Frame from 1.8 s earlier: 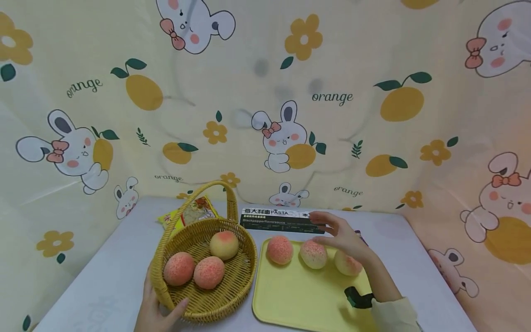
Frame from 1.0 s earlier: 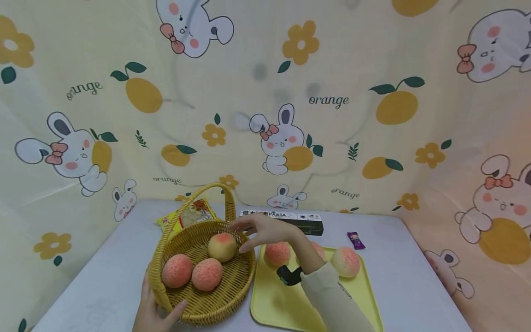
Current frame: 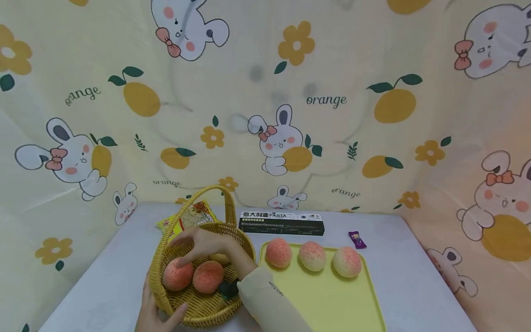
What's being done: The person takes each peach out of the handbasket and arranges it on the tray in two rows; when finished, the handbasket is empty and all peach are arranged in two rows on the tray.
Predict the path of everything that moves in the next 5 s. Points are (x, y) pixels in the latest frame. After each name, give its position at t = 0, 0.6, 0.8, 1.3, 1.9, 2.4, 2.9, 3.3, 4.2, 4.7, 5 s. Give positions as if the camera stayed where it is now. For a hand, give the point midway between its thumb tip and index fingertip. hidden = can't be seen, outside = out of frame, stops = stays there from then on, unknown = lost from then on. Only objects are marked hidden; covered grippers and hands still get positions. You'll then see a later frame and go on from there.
pink peach: (178, 275) (178, 275) (178, 274) (178, 274) (177, 275) (177, 275) (177, 271) (179, 267) (190, 256) (201, 256) (211, 257)
right hand: (178, 255) (170, 268) (173, 268) (178, 271) (179, 271) (178, 272) (177, 269) (179, 264) (190, 251) (202, 250) (213, 250)

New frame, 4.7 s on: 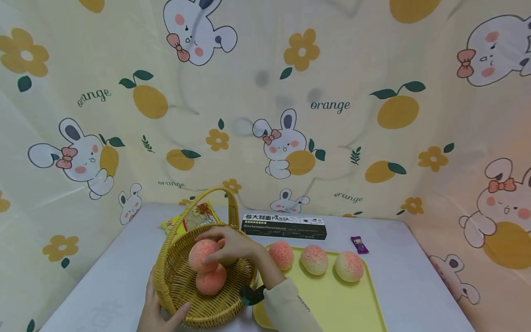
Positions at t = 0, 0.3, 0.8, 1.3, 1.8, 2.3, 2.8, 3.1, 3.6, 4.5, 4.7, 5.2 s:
pink peach: (204, 256) (215, 257) (250, 259) (278, 277) (281, 288) stops
right hand: (205, 250) (216, 251) (252, 253) (278, 271) (283, 283) (284, 289) (283, 288) (282, 282) (248, 252) (207, 265) (206, 269) (205, 273)

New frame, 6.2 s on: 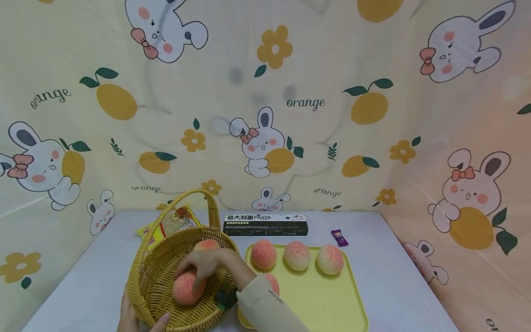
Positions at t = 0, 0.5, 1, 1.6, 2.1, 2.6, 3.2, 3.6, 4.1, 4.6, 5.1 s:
pink peach: (188, 289) (187, 290) (183, 287) (181, 280) (184, 274) (197, 266) (215, 257) (228, 254) (245, 257) (264, 259) (276, 263)
right hand: (187, 284) (186, 284) (182, 280) (181, 274) (185, 268) (198, 260) (216, 251) (229, 248) (248, 250) (266, 252) (279, 256)

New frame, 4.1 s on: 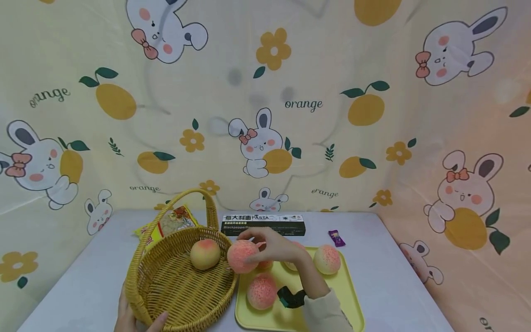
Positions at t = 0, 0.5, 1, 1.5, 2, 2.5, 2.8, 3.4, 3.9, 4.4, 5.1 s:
pink peach: (243, 256) (262, 258) (274, 262) (286, 271) (296, 287) (299, 291) stops
right hand: (246, 250) (264, 252) (276, 255) (288, 265) (298, 279) (303, 285) (303, 286) (293, 270) (254, 250) (217, 242) (199, 244)

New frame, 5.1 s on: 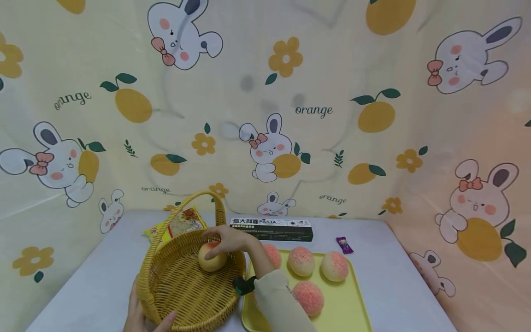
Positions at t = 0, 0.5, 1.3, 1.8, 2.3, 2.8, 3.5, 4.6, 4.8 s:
yellow peach with red blush: (212, 256) (213, 257) (210, 260) (210, 261) (208, 259) (206, 255) (223, 250) (280, 258) (290, 261)
right hand: (208, 246) (207, 248) (207, 257) (207, 257) (206, 257) (203, 253) (222, 246) (280, 252) (291, 255)

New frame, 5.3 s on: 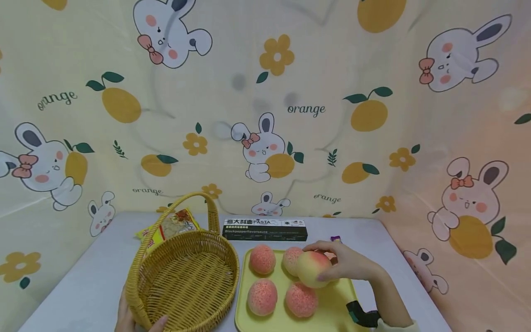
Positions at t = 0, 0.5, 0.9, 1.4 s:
yellow peach with red blush: (314, 269) (338, 285) (340, 299) (339, 303)
right hand: (313, 263) (336, 276) (340, 291) (338, 297)

